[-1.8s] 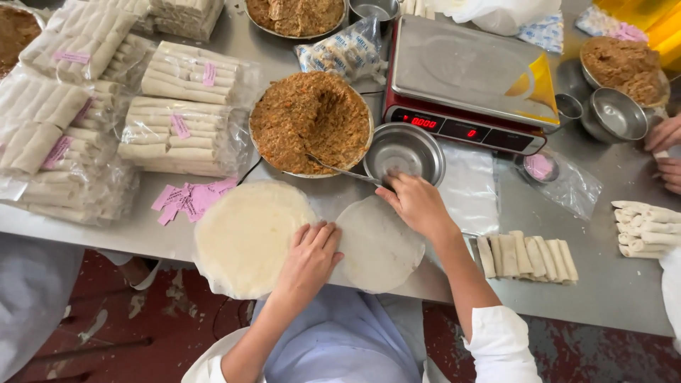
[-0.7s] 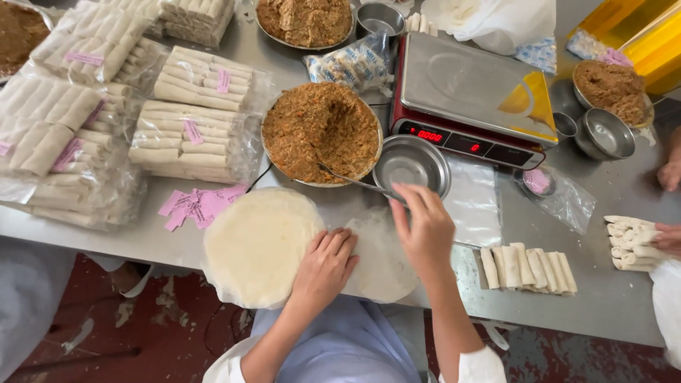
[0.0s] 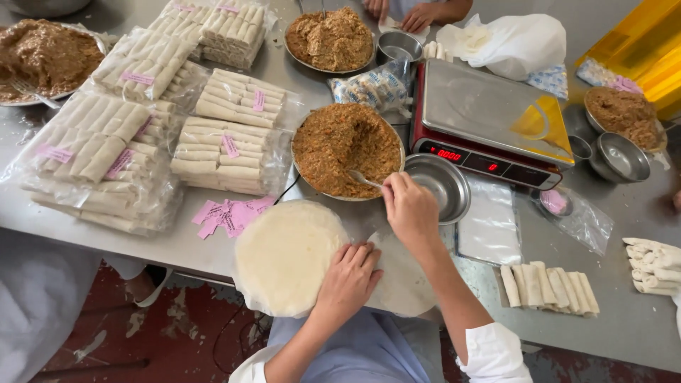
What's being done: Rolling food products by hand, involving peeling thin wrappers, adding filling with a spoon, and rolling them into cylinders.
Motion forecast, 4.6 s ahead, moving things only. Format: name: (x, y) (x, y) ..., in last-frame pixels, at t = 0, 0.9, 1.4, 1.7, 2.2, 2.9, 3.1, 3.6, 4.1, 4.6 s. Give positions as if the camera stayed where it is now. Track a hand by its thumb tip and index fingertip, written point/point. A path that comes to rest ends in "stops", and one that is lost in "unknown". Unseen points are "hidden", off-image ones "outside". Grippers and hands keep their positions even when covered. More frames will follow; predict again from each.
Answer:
metal fork: (370, 182) (406, 193) (431, 280) (433, 275) (438, 282) (388, 197) stops
thin spring roll wrapper: (399, 271) (410, 272) (409, 268) (410, 269) (408, 269) (409, 259) (405, 266) (404, 275) (403, 268) (401, 270)
dollop of orange filling: hidden (387, 182) (403, 279) (404, 279) (402, 281) hidden hidden hidden hidden hidden
left hand: (380, 270)/(376, 252) (378, 276)/(384, 266) (401, 308)/(399, 308) (402, 307)/(401, 307) (399, 306)/(399, 308) (397, 250)/(399, 248) (399, 255)/(401, 250) (394, 285)/(391, 279) (389, 290)/(387, 262) (361, 273)/(366, 267)
right hand: (383, 187)/(388, 189) (432, 210)/(434, 213) (454, 283)/(454, 279) (454, 277)/(453, 271) (465, 285)/(464, 280) (418, 244)/(412, 239) (410, 279)/(409, 268) (409, 286)/(411, 279) (412, 291)/(423, 264) (439, 281)/(431, 267)

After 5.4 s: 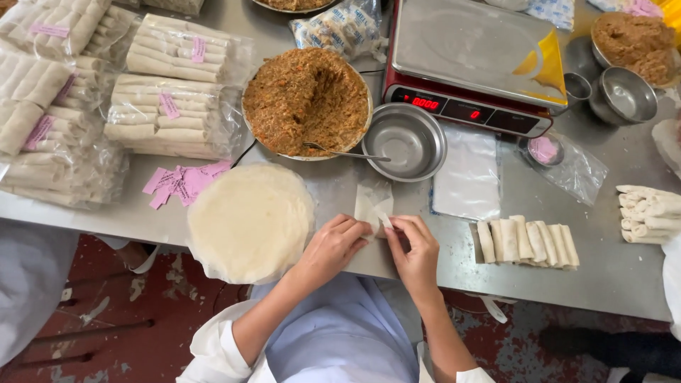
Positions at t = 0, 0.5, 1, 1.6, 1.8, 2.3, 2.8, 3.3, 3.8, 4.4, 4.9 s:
thin spring roll wrapper: (375, 216) (373, 215) (373, 207) (377, 209) (380, 204) (372, 202) (373, 192) (379, 220) (372, 279) (557, 235) (558, 241)
left hand: (366, 240)/(367, 235) (367, 229)/(361, 227) (370, 224)/(362, 216) (361, 203)/(364, 207) (367, 204)/(366, 206) (361, 206)/(363, 201) (363, 201)/(370, 187) (368, 223)/(367, 213) (383, 291)/(380, 272) (384, 288)/(389, 280) (338, 259)/(345, 253)
right hand: (385, 227)/(384, 223) (379, 230)/(375, 225) (369, 220)/(370, 215) (380, 209)/(378, 209) (382, 205)/(383, 204) (396, 206)/(389, 205) (385, 200)/(383, 192) (383, 220)/(383, 218) (387, 284)/(387, 278) (560, 240)/(572, 236) (540, 237)/(550, 229)

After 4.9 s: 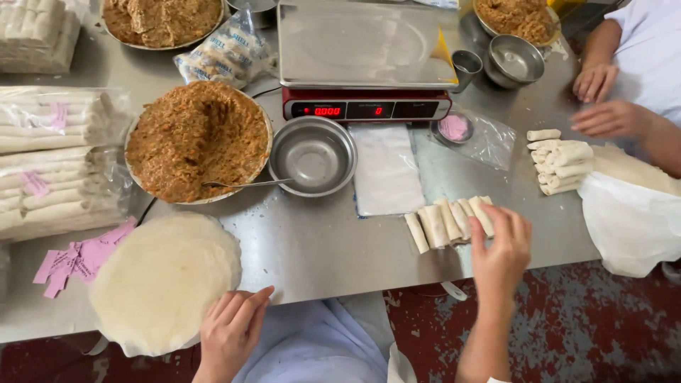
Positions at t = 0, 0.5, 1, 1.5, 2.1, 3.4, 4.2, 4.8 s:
clear plastic bag: (386, 170) (386, 170) (386, 170) (386, 170) (386, 170) (412, 219) (321, 250) (315, 257)
left hand: (267, 297)/(273, 289) (297, 268)/(300, 264) (297, 266)/(298, 265) (296, 267)/(294, 271) (373, 256)/(378, 243) (407, 226)/(394, 214) (272, 235)/(293, 231) (322, 260)/(315, 235)
right hand: (460, 218)/(467, 208) (410, 191)/(408, 190) (400, 205)/(390, 200) (396, 215)/(396, 209) (397, 200)/(390, 188) (401, 236)/(417, 235) (402, 236)/(412, 212) (374, 250)/(389, 212)

